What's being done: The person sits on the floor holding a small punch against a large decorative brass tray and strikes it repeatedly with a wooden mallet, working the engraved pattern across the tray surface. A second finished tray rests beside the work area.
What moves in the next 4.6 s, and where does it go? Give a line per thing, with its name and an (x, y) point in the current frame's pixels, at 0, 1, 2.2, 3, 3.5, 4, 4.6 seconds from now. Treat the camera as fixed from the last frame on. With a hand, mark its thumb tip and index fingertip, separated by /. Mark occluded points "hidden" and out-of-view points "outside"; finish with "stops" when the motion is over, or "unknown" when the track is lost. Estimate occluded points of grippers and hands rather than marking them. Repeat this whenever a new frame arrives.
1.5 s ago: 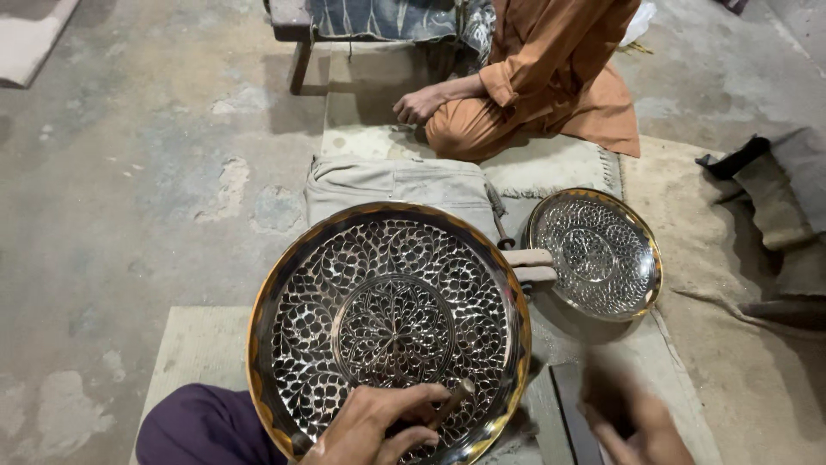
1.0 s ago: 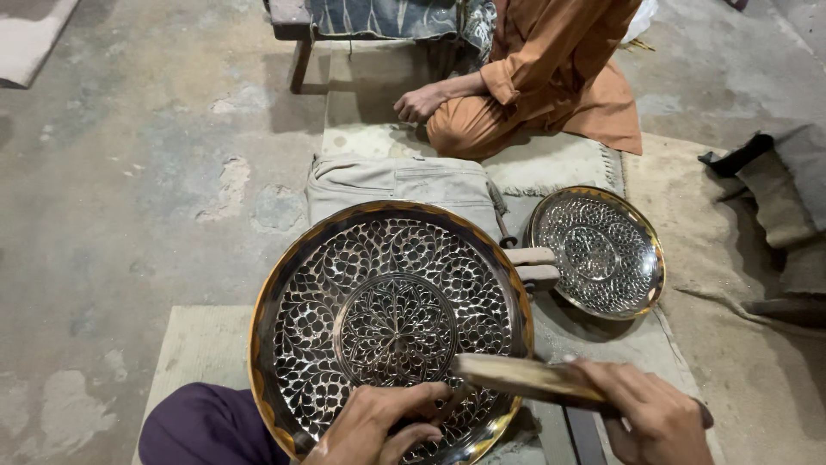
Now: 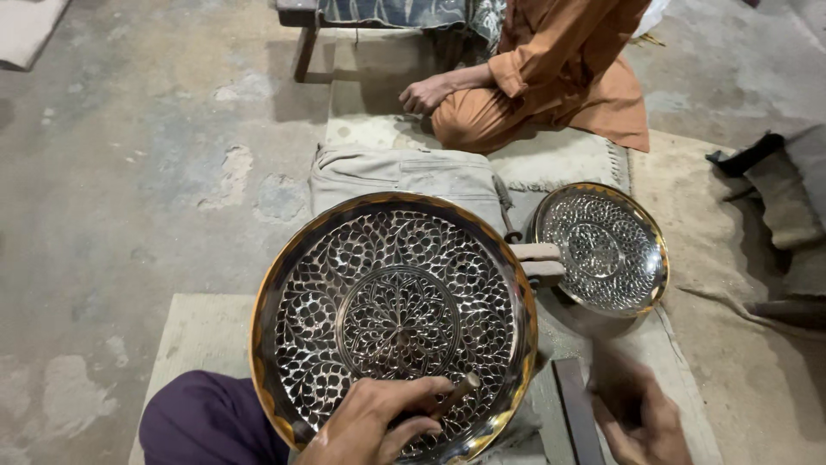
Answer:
small metal punch: (454, 397) (450, 399) (445, 404) (408, 369) (452, 389) (457, 395) (457, 396)
wooden stick mallet: (617, 375) (569, 390) (572, 395) (719, 379) (602, 332) (576, 382) (556, 375)
left hand: (434, 426)/(445, 383) (434, 424)/(442, 381) (431, 427)/(444, 386) (402, 398)/(412, 349) (438, 421)/(453, 375) (438, 419)/(462, 378) (439, 421)/(461, 384)
right hand: (593, 403)/(603, 354) (593, 408)/(585, 362) (604, 409)/(589, 366) (614, 411)/(650, 369) (570, 411)/(578, 363) (565, 417)/(576, 388) (580, 409)/(571, 369)

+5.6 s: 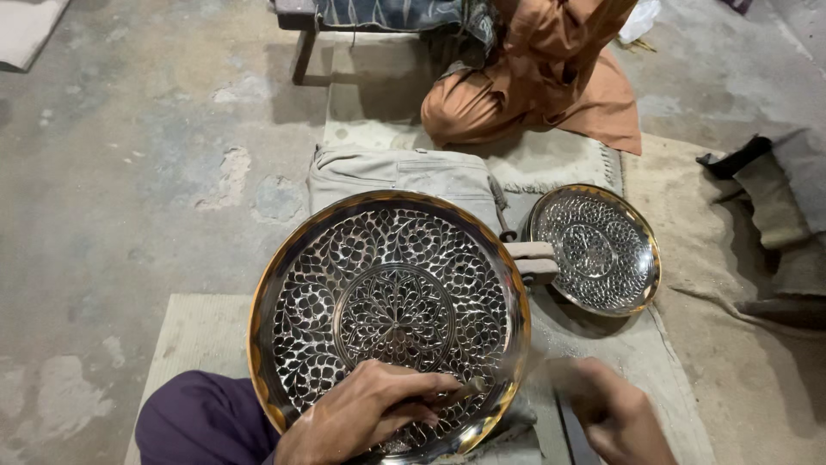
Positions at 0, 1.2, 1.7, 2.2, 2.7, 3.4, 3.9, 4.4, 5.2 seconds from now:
wooden stick mallet: (561, 381) (564, 382) (557, 393) (551, 391) (598, 381) (563, 389) (592, 382) (563, 389) (622, 366)
right hand: (593, 423)/(567, 373) (596, 402)/(587, 367) (594, 406)/(584, 370) (587, 410)/(573, 375) (594, 397)/(607, 358) (604, 411)/(593, 380) (612, 399)/(612, 365) (598, 410)/(584, 379) (567, 426)/(583, 388)

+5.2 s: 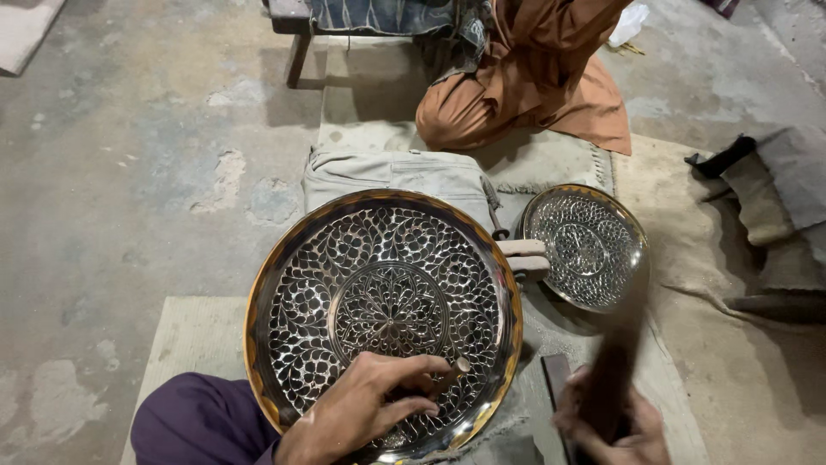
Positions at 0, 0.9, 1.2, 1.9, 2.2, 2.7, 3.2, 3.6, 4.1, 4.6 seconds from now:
wooden stick mallet: (614, 362) (545, 350) (564, 340) (568, 352) (580, 322) (576, 343) (567, 363) (607, 343) (560, 352) (560, 364)
right hand: (562, 422)/(576, 384) (575, 389)/(576, 332) (598, 390)/(587, 326) (594, 370)/(577, 316) (599, 384)/(594, 319) (607, 373)/(602, 324) (606, 375)/(580, 334) (592, 373)/(598, 324) (604, 375)/(589, 331) (601, 382)/(577, 337)

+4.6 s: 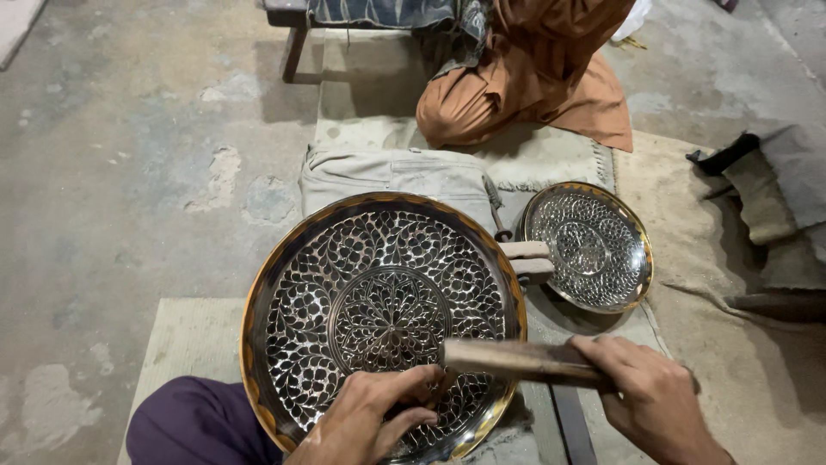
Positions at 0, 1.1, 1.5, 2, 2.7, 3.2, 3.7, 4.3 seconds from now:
small metal punch: (443, 386) (449, 385) (447, 384) (450, 386) (376, 398) (375, 394) (378, 362) (386, 339)
wooden stick mallet: (561, 364) (623, 338) (558, 367) (611, 374) (572, 387) (562, 408) (555, 442) hidden
grey cloth cord: hidden hidden hidden hidden hidden hidden (510, 400) (537, 384)
left hand: (433, 415)/(440, 369) (431, 417)/(440, 372) (432, 419)/(440, 375) (429, 417)/(440, 375) (393, 392)/(387, 375) (393, 385)/(385, 369) (396, 380)/(390, 345) (398, 360)/(393, 329)
right hand: (602, 383)/(579, 338) (594, 388)/(597, 348) (602, 385)/(582, 344) (589, 392)/(593, 344) (558, 406)/(572, 382) (533, 404)/(553, 364) (594, 362)/(587, 369) (631, 322)/(632, 322)

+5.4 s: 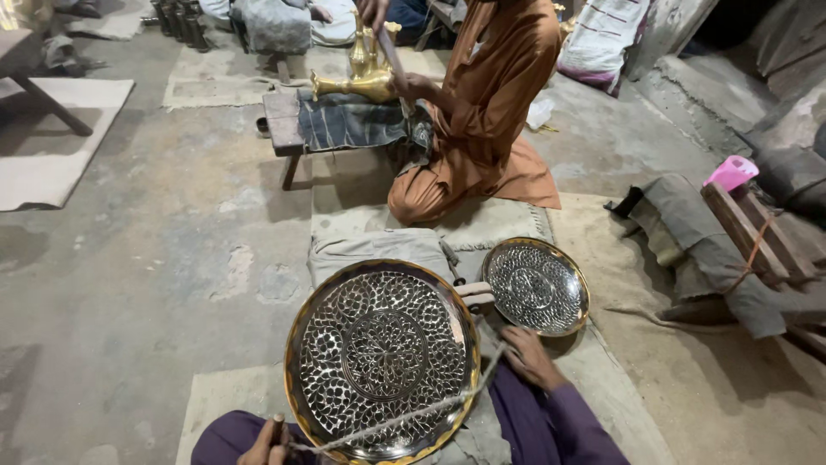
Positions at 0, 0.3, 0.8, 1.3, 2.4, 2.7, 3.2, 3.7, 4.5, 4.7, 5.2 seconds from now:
small metal punch: (276, 434) (273, 439) (238, 430) (393, 377) (421, 396) stops
wooden stick mallet: hidden hidden hidden hidden (520, 367) (503, 378) (506, 385) (508, 382) (510, 379) (512, 382) (501, 378)
grey cloth cord: (419, 413) (421, 413) (461, 424) stops
left hand: (286, 415)/(290, 376) (282, 418)/(291, 386) (250, 409)/(249, 397) (404, 397)/(399, 356) (417, 422)/(423, 385) (418, 425)/(424, 389) (419, 426)/(427, 391) (420, 424)/(424, 391) (421, 422)/(426, 384) stops
right hand: (484, 339)/(482, 311) (498, 323)/(486, 312) (546, 407)/(546, 409) (539, 441)/(551, 426) (503, 417)/(509, 392) (507, 406)/(507, 372) (532, 394)/(510, 363) (542, 393)/(515, 365) (541, 391)/(519, 362) (543, 400)/(518, 365) (531, 393)/(519, 368)

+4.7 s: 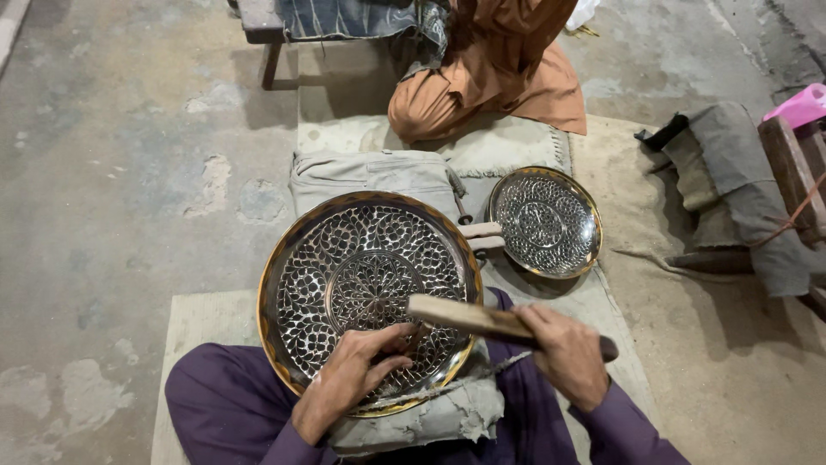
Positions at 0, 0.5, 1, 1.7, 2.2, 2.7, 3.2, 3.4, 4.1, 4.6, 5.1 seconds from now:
wooden stick mallet: (507, 327) (497, 320) (506, 306) (512, 316) (517, 306) (550, 295) (522, 316) (523, 328) (551, 320) (518, 326) (516, 329)
right hand: (537, 345)/(516, 310) (525, 336)/(516, 312) (535, 344)/(526, 297) (535, 336)/(525, 296) (533, 340)/(527, 294) (540, 341)/(531, 299) (540, 335)/(531, 307) (546, 340)/(524, 311) (539, 338)/(535, 308) (544, 340)/(533, 307) (542, 344)/(527, 313)

